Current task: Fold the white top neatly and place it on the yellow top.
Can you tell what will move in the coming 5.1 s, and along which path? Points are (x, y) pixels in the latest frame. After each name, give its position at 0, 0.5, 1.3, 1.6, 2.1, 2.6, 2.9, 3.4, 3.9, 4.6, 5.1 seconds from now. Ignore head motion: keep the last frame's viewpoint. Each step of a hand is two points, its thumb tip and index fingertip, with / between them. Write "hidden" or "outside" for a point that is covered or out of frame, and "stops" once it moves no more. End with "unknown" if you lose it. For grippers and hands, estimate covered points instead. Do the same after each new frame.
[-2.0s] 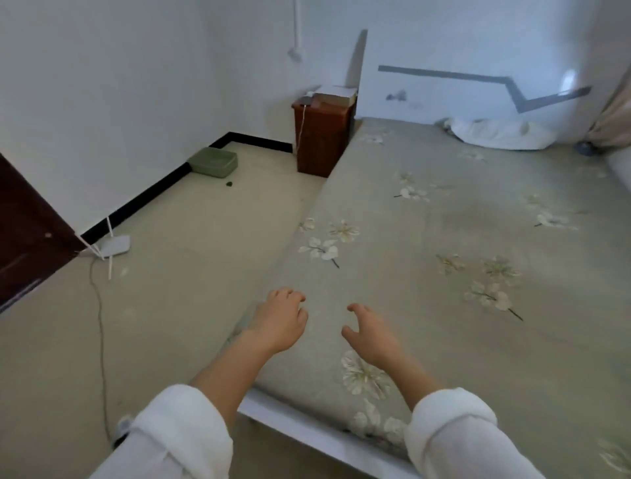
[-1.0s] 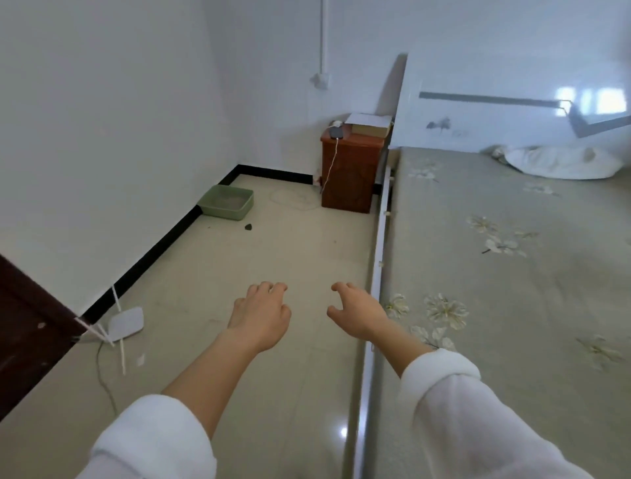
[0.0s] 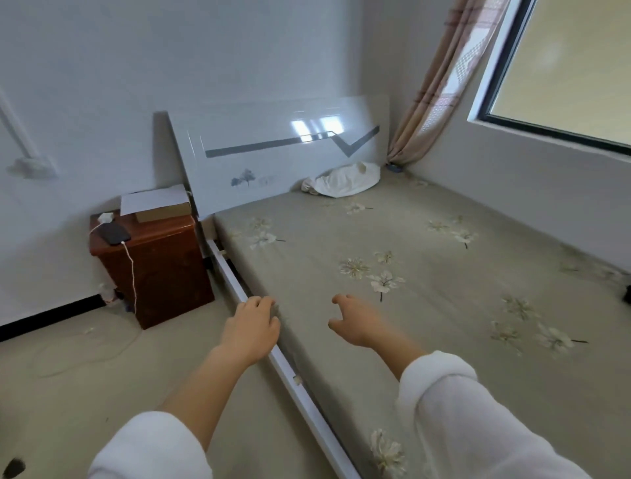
white long-sleeved top: (344, 181) (344, 181) (344, 181) (344, 181) (344, 181) (343, 192) (341, 217) (328, 223) (324, 246) (308, 244) (306, 253)
left hand: (275, 312)/(273, 295) (229, 216)/(230, 209) (255, 177)/(258, 177) (265, 188)/(267, 188) (282, 199)/(284, 196) (281, 200)/(284, 198) (283, 206)/(287, 201) (294, 239)/(294, 245) (303, 263)/(304, 270) (266, 228)/(266, 228) (286, 235)/(282, 238)
right hand: (329, 317)/(333, 296) (264, 225)/(273, 217) (280, 181)/(289, 181) (287, 191)/(294, 191) (302, 196)/(310, 192) (318, 189)/(319, 196) (314, 231)/(314, 234) (313, 236)/(312, 240) (298, 267)/(291, 257) (302, 253)/(302, 251) (311, 255)/(317, 261)

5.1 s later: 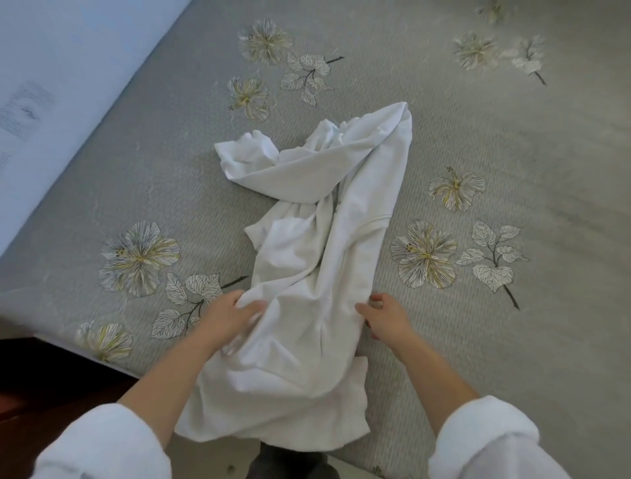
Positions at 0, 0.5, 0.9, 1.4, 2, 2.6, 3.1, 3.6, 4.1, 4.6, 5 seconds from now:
white long-sleeved top: (306, 267) (291, 266) (285, 268) (327, 255) outside outside outside (619, 278) (542, 297) (552, 304) (578, 309)
left hand: (264, 296)/(259, 307) (279, 292)/(287, 289) (303, 320)/(303, 320) (307, 270)/(300, 269) unknown
right hand: (355, 303)/(365, 299) (345, 278)/(348, 288) (365, 237)/(366, 224) (505, 227)/(505, 229) unknown

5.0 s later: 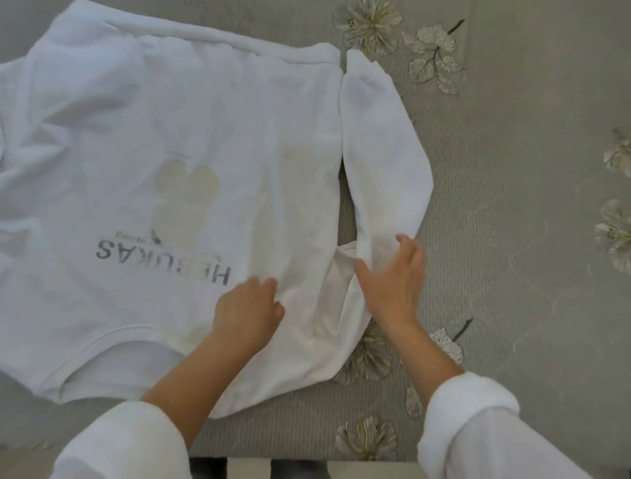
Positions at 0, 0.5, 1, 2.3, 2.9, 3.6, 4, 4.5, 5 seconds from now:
white long-sleeved top: (192, 207) (205, 200) (184, 209) (184, 191) (186, 199) (157, 212) (137, 213) (107, 206) (118, 198)
left hand: (279, 297)/(271, 285) (333, 332)/(326, 270) (324, 364)/(340, 315) (216, 141)/(229, 139) (145, 115)/(139, 90) outside outside outside outside
right hand: (360, 257)/(398, 236) (436, 230)/(433, 232) (438, 167)/(434, 204) (259, 270)/(272, 230) (262, 267)/(273, 228) (137, 240)/(153, 205) (57, 229)/(81, 191) (52, 226)/(77, 190) outside

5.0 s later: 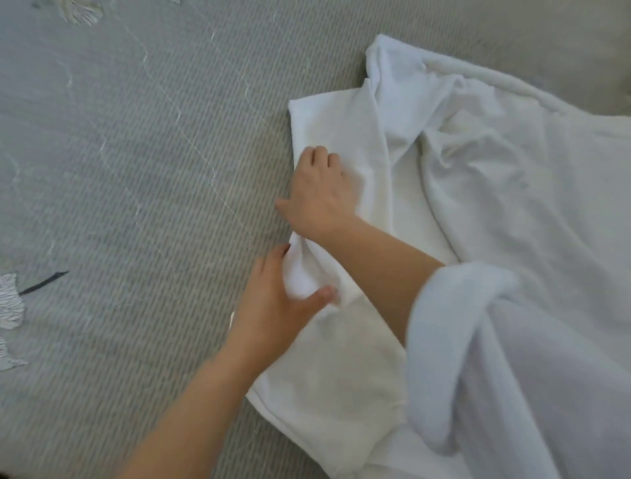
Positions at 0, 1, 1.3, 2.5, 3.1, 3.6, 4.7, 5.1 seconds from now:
white long-sleeved top: (454, 252) (459, 294) (466, 288) (449, 270) (445, 242) (453, 264) (476, 288) (479, 275)
left hand: (335, 286)/(298, 240) (341, 345)/(365, 291) (337, 353)/(363, 314) (328, 196)/(312, 166) (330, 203)/(306, 172) (330, 201)/(306, 172) (274, 427)/(284, 381) (348, 421)/(356, 389)
right hand: (288, 188)/(305, 161) (413, 213)/(414, 189) outside/(624, 153) (525, 183)/(512, 168) (438, 68)/outside (528, 259)/(551, 246) outside/(519, 457) (561, 478)/(533, 435)

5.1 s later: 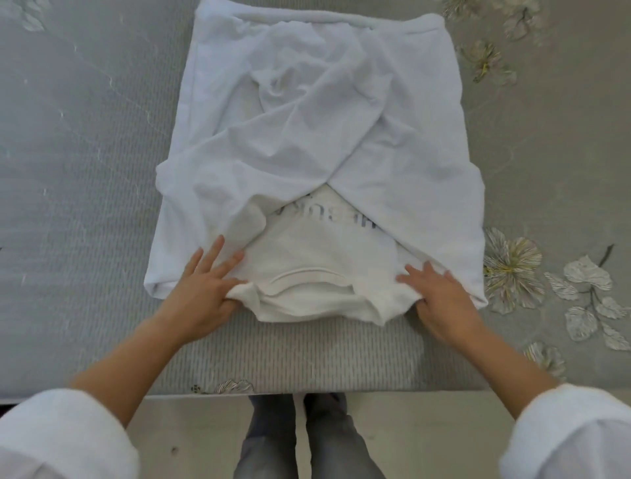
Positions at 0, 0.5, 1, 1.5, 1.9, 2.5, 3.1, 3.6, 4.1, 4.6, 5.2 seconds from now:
white long-sleeved top: (323, 168) (332, 255) (321, 201) (316, 199) (313, 194) (317, 187) (285, 163) (227, 177) (228, 181) (246, 191) (232, 204)
left hand: (237, 298)/(245, 278) (250, 358)/(246, 357) (222, 99)/(210, 123) (276, 166)/(275, 142) (303, 149)/(289, 122) (362, 190)/(347, 160) (257, 166)/(274, 163) (104, 187)/(155, 191) (163, 235)/(161, 225) (190, 246)/(158, 228) (210, 238)/(173, 216)
right hand: (416, 298)/(397, 277) (472, 349)/(482, 342) (448, 120)/(455, 127) (382, 160)/(390, 132) (384, 143)/(389, 120) (464, 181)/(463, 183) (332, 127)/(325, 108) (167, 186)/(183, 178) (271, 248)/(260, 235) (297, 208)/(314, 212) (251, 179)/(256, 147)

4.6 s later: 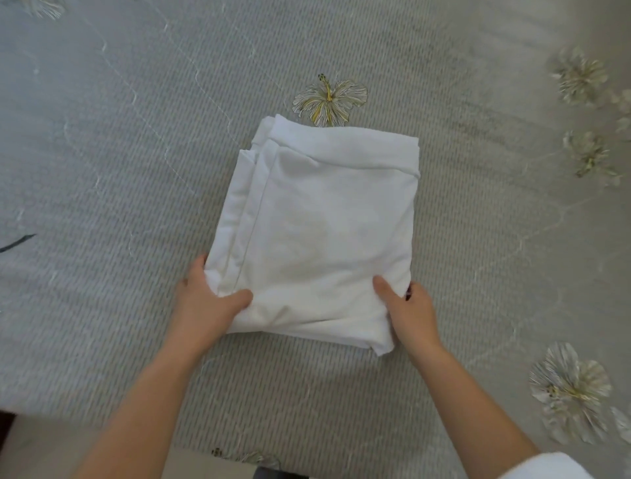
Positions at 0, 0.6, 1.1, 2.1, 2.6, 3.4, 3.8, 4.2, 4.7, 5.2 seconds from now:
white long-sleeved top: (317, 237) (306, 255) (300, 270) outside hidden hidden outside outside outside outside
left hand: (250, 291)/(216, 257) (281, 297)/(244, 258) (264, 304)/(199, 284) outside/(572, 438) unknown
right hand: (374, 276)/(387, 282) (338, 236)/(349, 200) (356, 216)/(374, 207) outside unknown

